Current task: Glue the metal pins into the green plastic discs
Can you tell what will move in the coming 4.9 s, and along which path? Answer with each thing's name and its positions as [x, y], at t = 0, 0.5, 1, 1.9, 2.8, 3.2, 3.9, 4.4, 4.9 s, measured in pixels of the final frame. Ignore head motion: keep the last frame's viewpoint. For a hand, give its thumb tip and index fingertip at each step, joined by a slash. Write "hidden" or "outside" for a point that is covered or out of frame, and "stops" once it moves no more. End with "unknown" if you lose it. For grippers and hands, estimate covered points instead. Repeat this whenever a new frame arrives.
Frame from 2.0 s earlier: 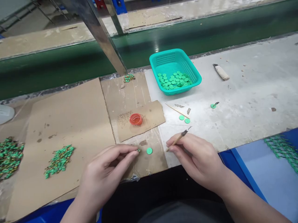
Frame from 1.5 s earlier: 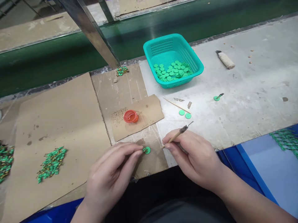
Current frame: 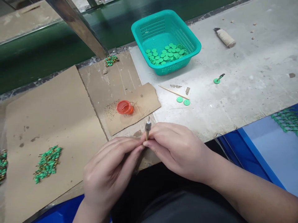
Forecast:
wooden glue stick with needle tip: [148, 131] [148, 123] [152, 121] [148, 123] [145, 132] [159, 131] [149, 139] [173, 113] [159, 122]
right hand: [145, 144]/[141, 153] [147, 139]/[149, 150] [147, 137]/[150, 148] [147, 137]/[145, 146] [143, 144]/[148, 156] [147, 143]/[151, 151] [141, 147]/[150, 156] [148, 137]/[158, 147] [144, 142]/[152, 151]

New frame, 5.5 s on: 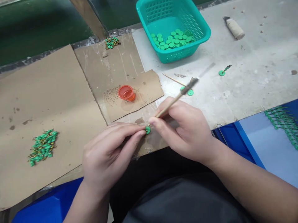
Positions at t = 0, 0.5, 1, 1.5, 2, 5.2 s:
wooden glue stick with needle tip: [177, 98] [158, 102] [134, 97] [190, 101] [184, 110] [172, 109]
green plastic disc: [148, 129] [145, 133] [142, 137] [139, 142] hidden [224, 73]
metal pin with green beads: hidden hidden hidden [132, 138] hidden [229, 68]
green plastic disc: [183, 89] [183, 89] [183, 89] [183, 89] [183, 89] [147, 120]
left hand: [141, 133]/[145, 132] [144, 135]/[146, 135] [142, 135]/[146, 137] [128, 133]/[130, 136] unknown
right hand: [149, 121]/[156, 130] [145, 124]/[152, 133] [142, 122]/[151, 133] [170, 117]/[176, 122] [167, 127]/[175, 132] [156, 121]/[148, 124]

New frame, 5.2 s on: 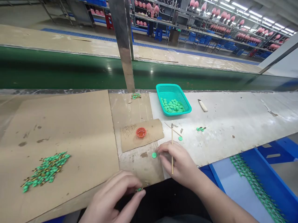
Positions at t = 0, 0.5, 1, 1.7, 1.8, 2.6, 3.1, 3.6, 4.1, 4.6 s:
wooden glue stick with needle tip: [172, 149] [176, 144] [157, 119] [153, 121] [155, 123] [161, 159] [164, 159] [163, 140] [162, 122] [165, 141]
left hand: [139, 188]/[141, 191] [143, 177]/[151, 178] [142, 174]/[148, 179] [143, 175]/[148, 180] [144, 175]/[148, 180] [146, 177]/[152, 176] [147, 179]/[153, 176] [147, 178]/[152, 175] [146, 176]/[149, 178] [143, 178]/[151, 176]
right hand: [160, 157]/[156, 158] [171, 144]/[158, 136] [145, 122]/[144, 134] [141, 125]/[142, 136] [142, 126]/[141, 135] [154, 159]/[152, 157] [156, 161]/[151, 156] unknown

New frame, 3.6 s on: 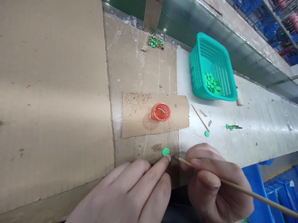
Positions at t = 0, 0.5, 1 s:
wooden glue stick with needle tip: [248, 156] [291, 110] [274, 167]
left hand: [161, 189]/[165, 178] [157, 180]/[160, 181] [152, 183]/[161, 179]

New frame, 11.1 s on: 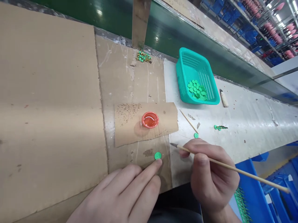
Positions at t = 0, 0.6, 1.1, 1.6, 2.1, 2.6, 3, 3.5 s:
wooden glue stick with needle tip: [226, 165] [173, 164] [198, 171] [176, 165] [190, 210] [191, 172] [170, 165] [201, 159]
green plastic disc: [158, 155] [158, 165] [171, 174] [164, 166] [167, 169] [170, 173] [158, 167] [160, 168]
metal pin with green beads: hidden hidden hidden [154, 188] [176, 199] [154, 198] [148, 179] [158, 169]
left hand: [144, 186]/[155, 183] [149, 202]/[161, 209] [163, 203]/[154, 194] [158, 189]/[145, 182] [196, 215]/[169, 203] [149, 200]/[154, 194] [142, 183]/[146, 181] [148, 174]/[159, 170]
right hand: [196, 155]/[189, 153] [168, 167]/[166, 178] [184, 169]/[185, 172] [172, 167]/[173, 177] [170, 205]/[174, 216] [177, 178]/[176, 183] [160, 169]/[164, 178] [190, 168]/[185, 165]

